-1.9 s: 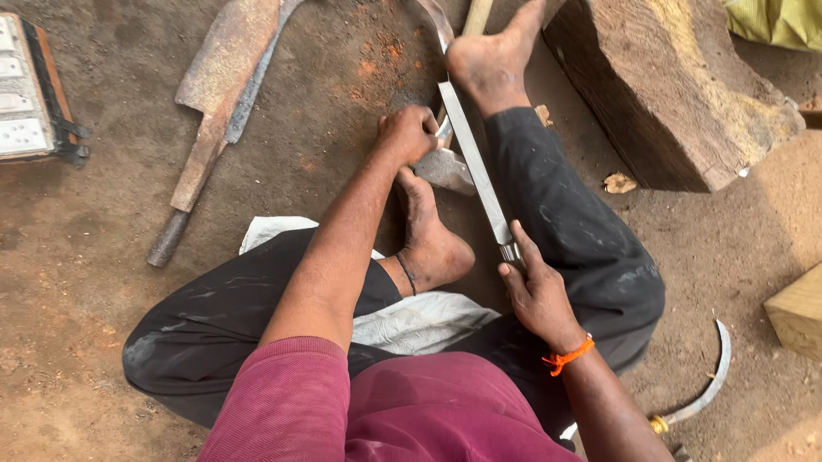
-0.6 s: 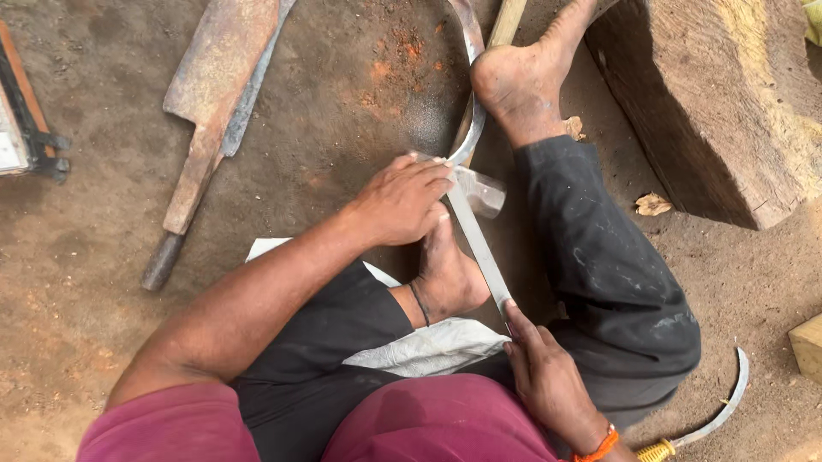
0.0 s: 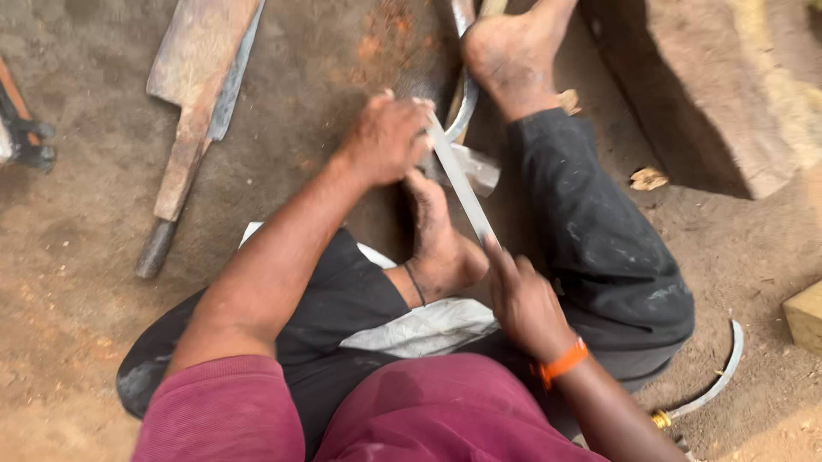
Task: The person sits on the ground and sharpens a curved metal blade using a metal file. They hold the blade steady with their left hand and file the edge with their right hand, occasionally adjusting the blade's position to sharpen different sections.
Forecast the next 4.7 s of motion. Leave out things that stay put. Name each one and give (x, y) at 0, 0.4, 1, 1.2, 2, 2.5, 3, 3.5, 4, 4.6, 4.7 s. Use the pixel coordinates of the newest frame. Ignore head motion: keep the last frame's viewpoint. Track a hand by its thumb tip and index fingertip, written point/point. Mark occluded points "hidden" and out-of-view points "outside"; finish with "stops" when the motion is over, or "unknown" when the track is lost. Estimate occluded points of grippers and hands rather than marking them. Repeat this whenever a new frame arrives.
flat metal file: (469, 205) (503, 243) (630, 232) (662, 244) (471, 178) (470, 175) (471, 141) (486, 251) (487, 253) (462, 133) (464, 183)
sickle with wooden handle: (462, 19) (462, 19) (473, 17) (407, 20) (401, 152) (420, 156) (425, 159) (386, 181) (386, 181) (365, 173) (357, 180)
left hand: (435, 137)/(434, 107) (441, 164)/(442, 144) outside (356, 14)/(360, 7) (395, 152)/(390, 146) (418, 132)/(411, 117) (414, 139)/(395, 131) (433, 187)/(444, 153) (436, 185)/(441, 153) (392, 129)/(393, 107) (412, 150)/(417, 125)
right hand: (496, 275)/(494, 236) (533, 309)/(527, 255) (612, 325)/(637, 277) (627, 335)/(649, 293) (501, 249)/(497, 210) (503, 246)/(496, 207) (497, 200)/(494, 163) (505, 302)/(502, 260) (520, 297)/(511, 255) (486, 212)/(487, 174) (490, 258)/(491, 219)

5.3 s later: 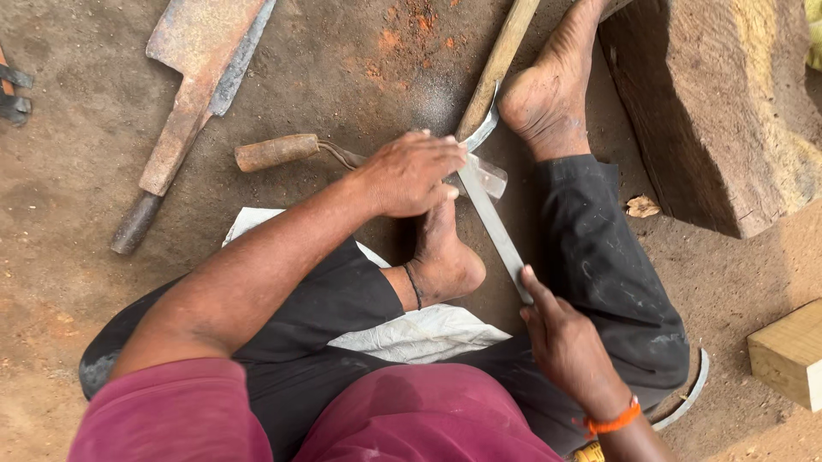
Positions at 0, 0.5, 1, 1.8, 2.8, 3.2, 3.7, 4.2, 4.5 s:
flat metal file: (500, 237) (489, 239) (488, 244) (480, 139) (465, 122) (451, 143) (464, 148) (472, 131) (480, 216)
sickle with wooden handle: (392, 164) (392, 164) (392, 164) (392, 164) (361, 175) (338, 165) (336, 178) (349, 173) (351, 176)
left hand: (452, 174)/(456, 145) (448, 176)/(451, 136) (446, 179)/(453, 142) (457, 95)/(442, 61) (271, 74)/(309, 78) (265, 78)/(300, 78) (273, 81)/(306, 77) (279, 70)/(308, 74) (290, 70)/(315, 85)
right hand: (524, 296)/(526, 253) (510, 290)/(509, 249) (502, 295)/(505, 255) (496, 214)/(493, 180) (481, 193)/(483, 156) (477, 217)/(476, 179) (493, 217)/(490, 181) (495, 204)/(495, 167) (496, 279)/(497, 242)

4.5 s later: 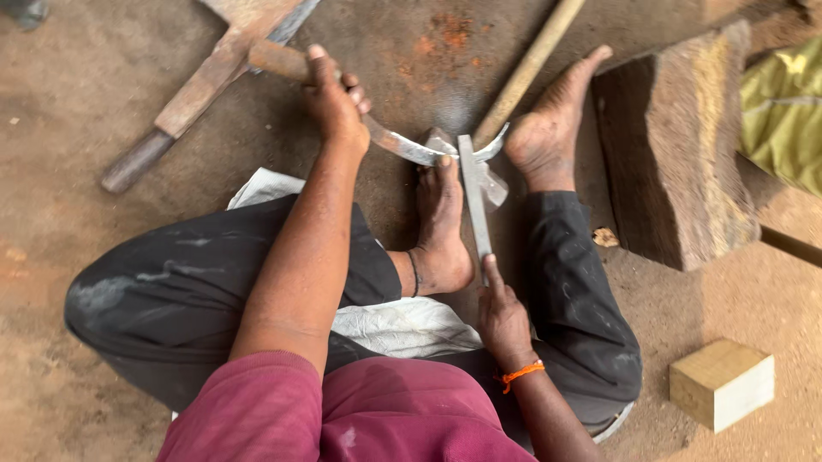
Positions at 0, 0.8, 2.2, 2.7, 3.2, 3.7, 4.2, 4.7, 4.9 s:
flat metal file: (478, 218) (483, 112) (488, 199) (489, 197) (486, 210) (493, 208) (504, 172) (577, 215) (598, 229)
sickle with wooden handle: (396, 144) (400, 137) (385, 117) (389, 118) (379, 110) (394, 98) (363, 83) (329, 299) (454, 342)
left hand: (317, 46)/(335, 67) (303, 33)/(325, 54) outside/(332, 7) (357, 13)/(338, 14) outside outside (413, 55)/(378, 35) (356, 190)/(324, 178) (443, 210)/(415, 179)
right hand: (487, 281)/(493, 243) (487, 193)/(496, 158) (490, 259)/(495, 223) (495, 260)/(496, 224) (494, 267)/(497, 229) (498, 266)/(501, 229) (488, 233)/(506, 200) (534, 276)/(573, 250) (545, 290)/(593, 261)

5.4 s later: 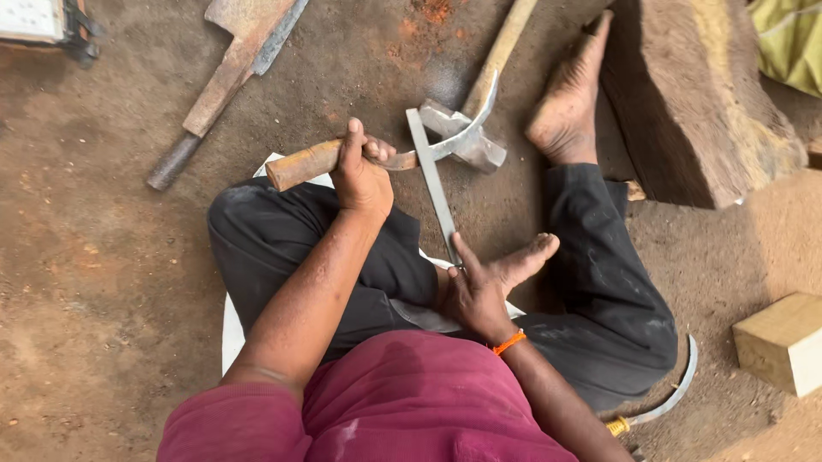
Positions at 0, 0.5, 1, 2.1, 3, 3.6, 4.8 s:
flat metal file: (439, 205) (437, 182) (460, 192) (459, 158) (476, 113) (448, 135) (456, 150)
sickle with wooden handle: (411, 159) (408, 164) (422, 177) (437, 176) (380, 142) (365, 151) (445, 204)
left hand: (352, 118)/(359, 140) (365, 146)/(361, 162) (448, 270)/(435, 249) (448, 275)/(437, 256) (359, 116)/(353, 134) (315, 94)/(316, 125) (499, 275)/(488, 272)
right hand: (456, 246)/(463, 212) (465, 236)/(465, 198) (498, 274)/(497, 236) (483, 237)/(483, 200) (493, 207)/(499, 174) (477, 214)/(477, 180) (484, 222)/(483, 189)

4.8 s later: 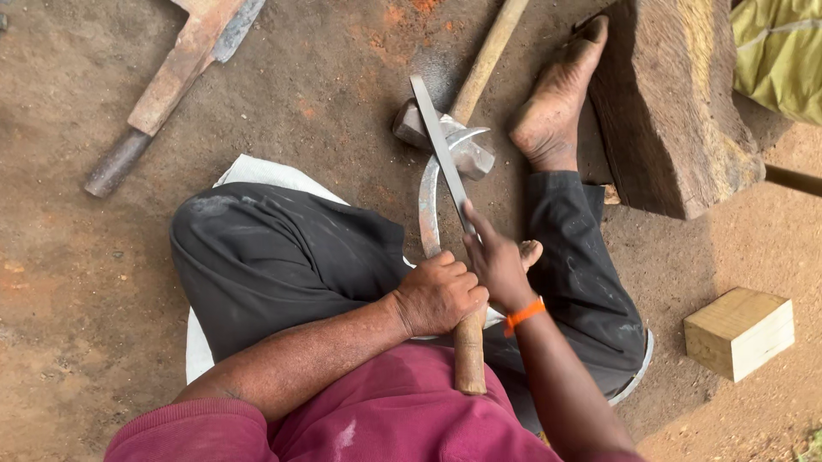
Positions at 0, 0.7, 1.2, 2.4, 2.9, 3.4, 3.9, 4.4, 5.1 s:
flat metal file: (448, 169) (473, 119) (454, 131) (487, 240) (497, 285) (497, 285) (493, 283) (485, 263) (567, 259)
sickle with wooden handle: (429, 225) (432, 226) (340, 143) (128, 13) stops
sickle with yellow handle: (629, 389) (629, 389) (629, 389) (629, 389) (629, 389) (686, 374) outside hidden (485, 53)
left hand: (480, 301)/(468, 298) (477, 301)/(467, 299) (324, 15)/(312, 34) (244, 180)/(204, 148) (429, 283)/(413, 245) (563, 325)/(567, 255) unknown
right hand: (466, 240)/(469, 205) (480, 197)/(483, 168) (471, 214)/(479, 179) (459, 274)/(491, 235) (607, 361)/(649, 366) (628, 430)/(659, 403) (493, 337)/(522, 293) (473, 317)/(483, 274) (540, 337)/(561, 284)

